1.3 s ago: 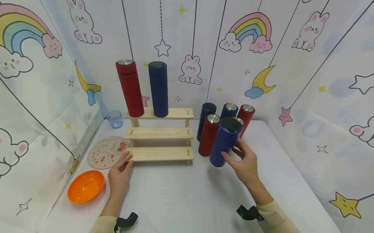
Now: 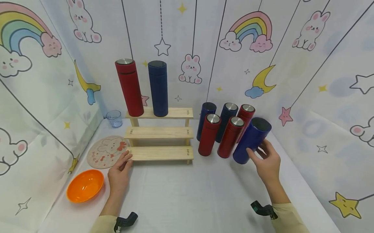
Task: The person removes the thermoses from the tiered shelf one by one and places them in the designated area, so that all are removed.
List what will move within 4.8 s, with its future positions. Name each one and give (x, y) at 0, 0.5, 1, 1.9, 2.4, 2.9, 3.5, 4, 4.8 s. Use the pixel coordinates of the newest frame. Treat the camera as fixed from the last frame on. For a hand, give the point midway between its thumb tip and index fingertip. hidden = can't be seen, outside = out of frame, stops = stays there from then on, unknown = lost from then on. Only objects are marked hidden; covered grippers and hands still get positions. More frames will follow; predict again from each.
right hand: (255, 143) (256, 141) (256, 139) (254, 140) (266, 143) (266, 136) (227, 112) (203, 100) (176, 92)

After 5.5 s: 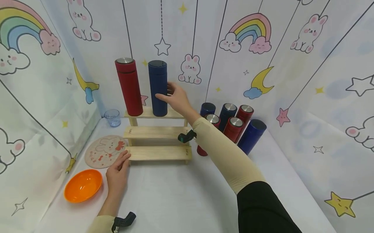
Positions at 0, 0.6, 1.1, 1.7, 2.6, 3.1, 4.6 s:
matte navy blue thermos: (158, 89) (159, 89) (163, 89) (175, 97) (194, 116) (207, 129) (213, 154)
right hand: (161, 88) (160, 89) (164, 91) (176, 100) (196, 119) (208, 133) (213, 156)

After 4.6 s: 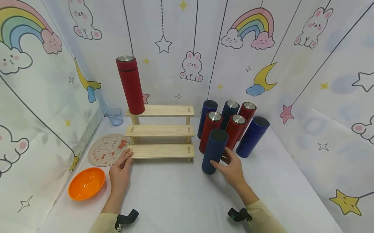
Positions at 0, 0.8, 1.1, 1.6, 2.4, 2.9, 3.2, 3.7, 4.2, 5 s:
right hand: (215, 154) (215, 155) (215, 155) (222, 147) (219, 102) (190, 83) (172, 79) (151, 72) (139, 83) (133, 89)

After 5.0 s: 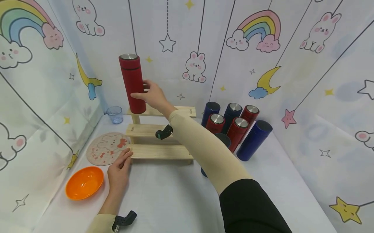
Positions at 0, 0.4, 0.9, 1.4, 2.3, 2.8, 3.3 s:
matte red thermos with silver top: (133, 84) (134, 85) (143, 75) (173, 76) (237, 91) (260, 104) (255, 130)
right hand: (136, 88) (136, 88) (144, 80) (174, 82) (237, 95) (258, 110) (254, 135)

